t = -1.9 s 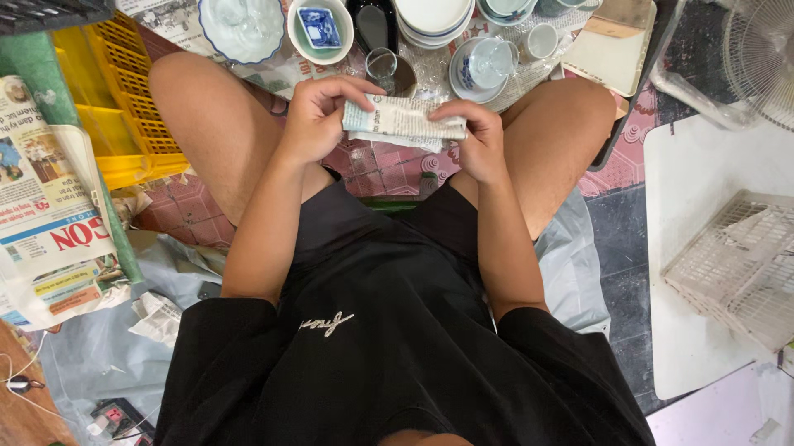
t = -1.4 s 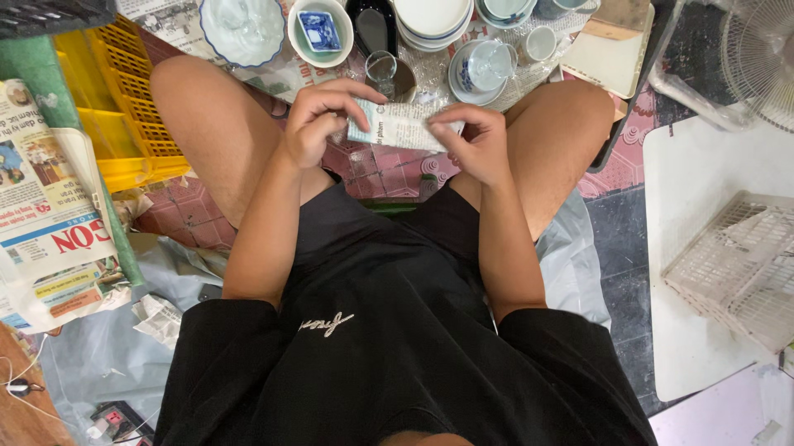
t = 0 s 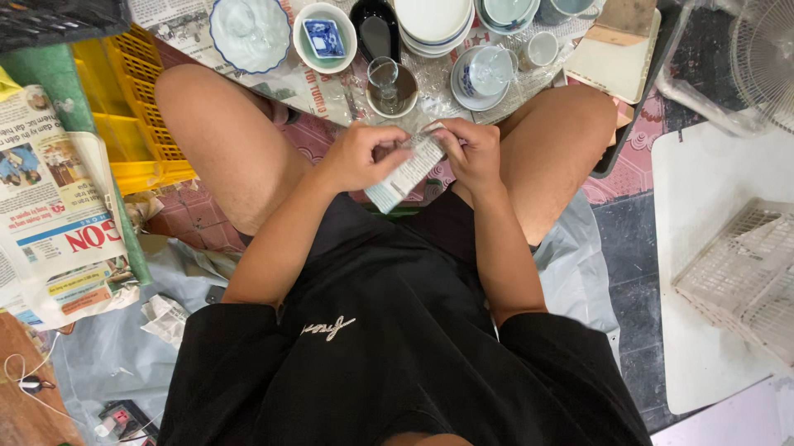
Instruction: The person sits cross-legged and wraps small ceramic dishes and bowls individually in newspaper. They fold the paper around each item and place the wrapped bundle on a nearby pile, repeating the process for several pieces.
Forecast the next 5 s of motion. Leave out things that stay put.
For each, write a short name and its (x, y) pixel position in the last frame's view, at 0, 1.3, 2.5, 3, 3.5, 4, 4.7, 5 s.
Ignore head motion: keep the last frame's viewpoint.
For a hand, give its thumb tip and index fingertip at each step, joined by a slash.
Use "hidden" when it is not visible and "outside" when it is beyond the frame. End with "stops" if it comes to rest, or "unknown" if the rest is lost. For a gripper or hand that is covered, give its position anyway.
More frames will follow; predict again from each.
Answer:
folded newspaper piece: (407, 171) (403, 145) (406, 131) (403, 123) (222, 72) hidden hidden hidden
left hand: (408, 156)/(405, 143) (384, 133)/(401, 132) (381, 134)/(403, 118) (391, 130)/(396, 116) (210, 91)/(185, 64) outside outside outside
right hand: (434, 128)/(432, 124) (416, 146)/(412, 124) (415, 143)/(418, 110) (416, 132)/(417, 119) (376, 180)/(366, 136) (339, 211)/(317, 180) (310, 171)/(289, 140) (304, 164)/(283, 136)

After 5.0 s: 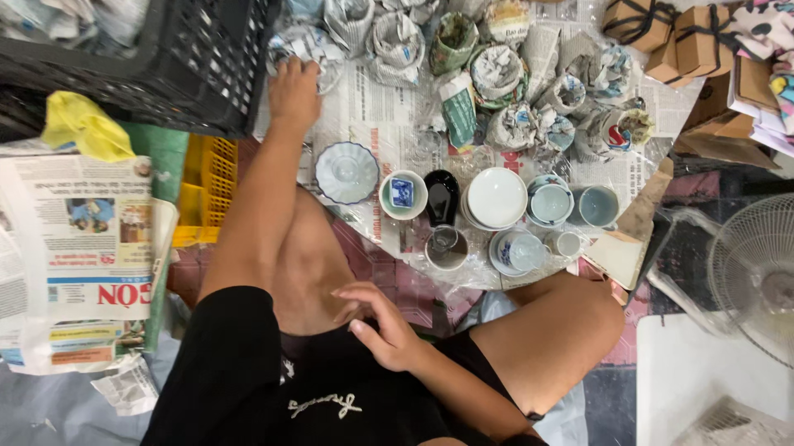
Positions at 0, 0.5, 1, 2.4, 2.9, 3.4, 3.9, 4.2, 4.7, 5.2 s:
crumpled newspaper sheet with blue headline: (306, 53) (305, 61) (466, 279) (448, 276) (454, 283) (455, 283) (452, 268) (438, 258) (424, 232) (448, 266)
white saucer with colorful pattern: hidden hidden hidden hidden hidden hidden hidden (478, 296) (450, 312) (357, 256)
left hand: (313, 97)/(315, 73) (294, 83)/(291, 72) (413, 303)/(429, 303) (420, 306)/(427, 274) (411, 308)/(397, 293) (401, 312)/(415, 284) (391, 268)/(393, 261) (382, 243)/(370, 250) (415, 328)/(394, 313) (314, 234)/(307, 244)
right hand: (354, 325)/(343, 296) (365, 315)/(357, 289) (492, 325)/(456, 274) (468, 288)/(461, 266) (504, 292)/(476, 264) (509, 287)/(485, 271) (518, 295)/(486, 263) (530, 302)/(499, 269) (504, 306)/(475, 277) (493, 306)/(478, 285)

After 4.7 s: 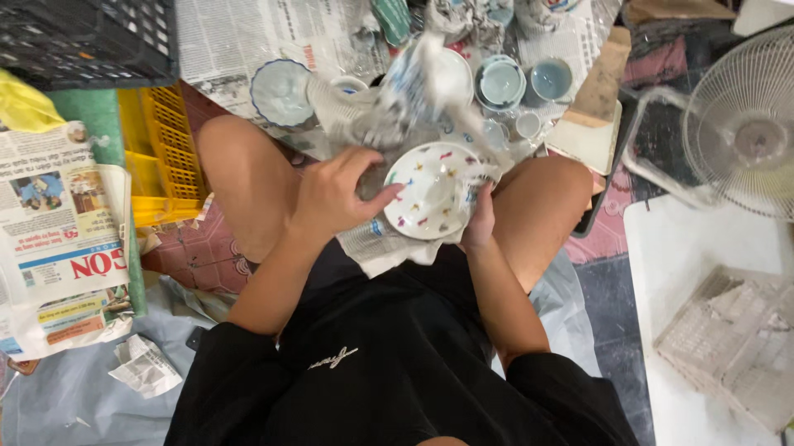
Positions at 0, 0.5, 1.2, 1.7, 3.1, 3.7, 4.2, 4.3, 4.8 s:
crumpled newspaper sheet with blue headline: (397, 130) (428, 163) (364, 231) (383, 151) (403, 148) (378, 152) (411, 170) (411, 163) (409, 182)
white saucer with colorful pattern: (434, 190) (321, 134) (267, 6) (275, 26) stops
left hand: (394, 185)/(371, 179) (274, 122)/(272, 139) outside/(233, 16) (231, 24)/(219, 37) (378, 188)/(374, 144) (315, 157)/(303, 124) (350, 172)/(353, 147) (348, 157)/(347, 134) (344, 134)/(346, 130)
right hand: (489, 184)/(457, 166) (479, 189)/(462, 175) (437, 215)/(430, 198) (452, 174)/(446, 157) (444, 174)/(479, 145) (476, 189)/(495, 156) (489, 171)/(495, 142) (498, 173)/(496, 141) (477, 161)/(483, 164)

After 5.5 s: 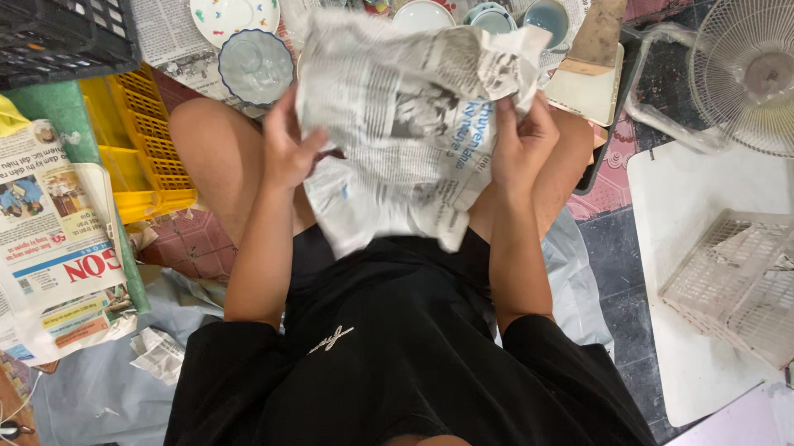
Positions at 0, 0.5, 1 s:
crumpled newspaper sheet with blue headline: (403, 130) (404, 146) (390, 154)
left hand: (322, 127)/(317, 97) (345, 132)/(340, 105) (309, 92)/(296, 79)
right hand: (501, 99)/(505, 85) (506, 114)/(512, 89) (494, 114)/(492, 107)

